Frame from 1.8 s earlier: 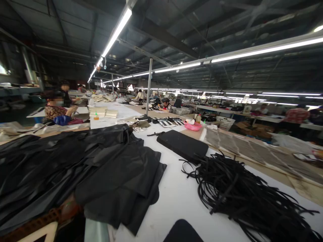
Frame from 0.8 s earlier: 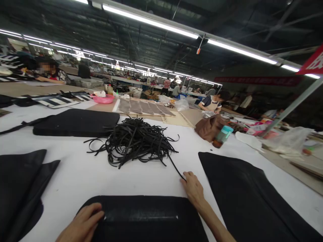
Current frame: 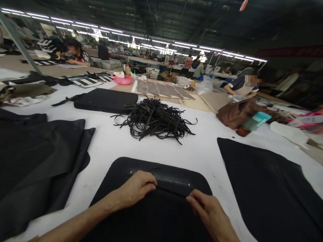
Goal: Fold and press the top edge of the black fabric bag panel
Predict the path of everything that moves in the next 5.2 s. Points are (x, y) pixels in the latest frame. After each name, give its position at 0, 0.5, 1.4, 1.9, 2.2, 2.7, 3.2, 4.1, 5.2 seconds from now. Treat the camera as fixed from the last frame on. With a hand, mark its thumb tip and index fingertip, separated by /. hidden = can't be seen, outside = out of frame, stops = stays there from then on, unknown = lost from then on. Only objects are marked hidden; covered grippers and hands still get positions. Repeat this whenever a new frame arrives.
thin black strip: (172, 192) (161, 171) (161, 176) (161, 174) (159, 174) (158, 173) (157, 173) (161, 176) (156, 177)
left hand: (153, 187)/(156, 192) (131, 166)/(130, 170) (128, 168)/(128, 170) (130, 167)/(128, 169) (130, 166)/(128, 169) (132, 166)/(128, 168) (131, 166)/(129, 169) (128, 167)/(127, 166) (138, 188)/(149, 174)
right hand: (187, 195)/(192, 209) (188, 176)/(193, 187) (189, 177)/(193, 186) (189, 176)/(192, 185) (189, 178)/(192, 186) (190, 179)/(191, 186) (189, 179)/(192, 186) (190, 178)/(193, 184) (170, 186)/(163, 175)

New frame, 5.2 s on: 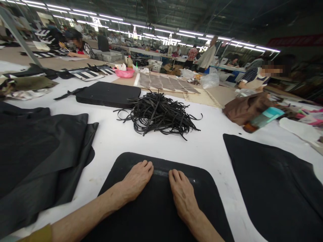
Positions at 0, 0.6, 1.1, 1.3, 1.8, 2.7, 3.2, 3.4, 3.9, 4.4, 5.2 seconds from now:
black fabric bag panel with slit: (159, 202) (159, 202) (159, 202) (159, 202) (153, 204) (161, 200) (162, 200) (161, 202) (164, 207) (162, 206) (159, 212)
thin black strip: (161, 173) (169, 173) (167, 175) (163, 173) (165, 174) hidden hidden hidden hidden hidden hidden
left hand: (144, 183)/(154, 169) (150, 178)/(165, 170) (135, 174)/(145, 169) (126, 171)/(137, 166) (123, 163)/(132, 160) (162, 208)/(167, 193) (161, 208)/(168, 191) (161, 207)/(168, 191) (161, 207)/(170, 192) (166, 201)/(181, 194) (183, 187)/(192, 177)
right hand: (176, 182)/(168, 171) (179, 185)/(172, 173) (198, 189)/(190, 177) (200, 189)/(192, 177) (201, 179)/(196, 177) (163, 165)/(162, 161) (168, 162)/(169, 168) (174, 155)/(174, 158) (184, 156)/(181, 153) (180, 159)/(182, 160) (182, 160)/(186, 166)

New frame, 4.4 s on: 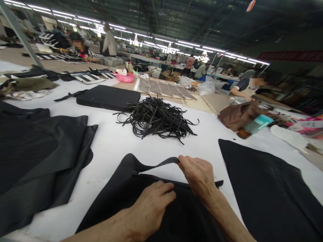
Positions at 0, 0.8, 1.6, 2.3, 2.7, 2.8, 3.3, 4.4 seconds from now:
black fabric bag panel with slit: (159, 208) (157, 215) (160, 211) (161, 213) (159, 212) (160, 212) (165, 216) (150, 210)
left hand: (164, 202)/(178, 195) (180, 189)/(188, 180) (187, 192)/(191, 194) (188, 197)/(189, 197) (186, 197)/(190, 200) (186, 196)/(189, 198) (177, 185)/(183, 186) (135, 163)/(144, 161)
right hand: (178, 161)/(180, 162) (179, 163)/(183, 168) (200, 175)/(199, 179) (195, 179)/(190, 170) (187, 176)/(187, 177) (190, 175)/(189, 176) (197, 174)/(192, 166) (185, 192)/(175, 189)

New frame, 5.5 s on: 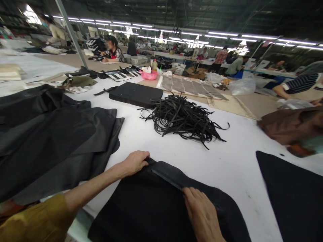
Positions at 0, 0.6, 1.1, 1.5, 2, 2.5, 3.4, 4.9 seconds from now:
black fabric bag panel with slit: (164, 208) (162, 206) (160, 202) (162, 204) (171, 213) (174, 214) (173, 213) (170, 216)
left hand: (146, 162)/(147, 162) (145, 157)/(147, 155) (151, 165)/(159, 168) (149, 170)/(159, 167) (170, 181)/(171, 186) (168, 179)/(170, 184) (171, 183)/(173, 187) (157, 184)/(164, 185)
right hand: (190, 196)/(182, 192) (192, 204)/(181, 198) (191, 193)/(178, 184) (190, 198)/(179, 190) (189, 192)/(184, 191) (195, 192)/(192, 193) (185, 191)/(181, 188) (204, 208)/(195, 198)

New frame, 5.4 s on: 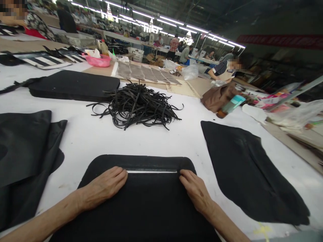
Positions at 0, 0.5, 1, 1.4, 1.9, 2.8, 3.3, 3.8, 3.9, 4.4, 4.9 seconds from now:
black fabric bag panel with slit: (141, 203) (138, 206) (135, 204) (137, 205) (139, 198) (142, 202) (141, 205) (137, 195) (137, 194) (136, 194) (139, 195)
left hand: (119, 182)/(129, 179) (115, 184)/(122, 182) (102, 184)/(108, 182) (98, 172)/(110, 168) (110, 181)/(117, 167) (109, 177)/(116, 164) (107, 175)/(114, 162) (116, 165)/(124, 165) (116, 165)/(123, 165) (122, 164)/(122, 167) (121, 164)/(124, 165)
right hand: (186, 180)/(178, 177) (188, 183)/(174, 173) (187, 183)/(175, 174) (186, 178)/(182, 172) (132, 180)/(121, 174) (134, 182)/(129, 170) (181, 184)/(173, 177) (130, 166)/(128, 168) (130, 167)/(127, 168) (129, 162)/(128, 166) (137, 165)/(134, 164)

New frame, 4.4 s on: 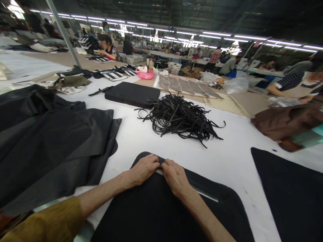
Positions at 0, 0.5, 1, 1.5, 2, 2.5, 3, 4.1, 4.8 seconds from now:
black fabric bag panel with slit: (169, 205) (172, 207) (173, 209) (173, 209) (173, 211) (171, 208) (173, 208) (175, 212) (178, 214)
left hand: (158, 169)/(158, 171) (158, 168)/(159, 169) (157, 167)/(159, 170) (159, 166)/(159, 170) (159, 165)/(159, 169) (156, 164)/(157, 169) (161, 169)/(164, 172) (161, 180)/(171, 173) (172, 187)/(189, 183)
right hand: (164, 168)/(163, 172) (171, 174)/(168, 172) (200, 187)/(195, 186) (202, 187)/(200, 191) (202, 185)/(201, 191) (201, 185)/(201, 191) (202, 185)/(201, 189) (203, 185)/(202, 190) (204, 186)/(200, 188)

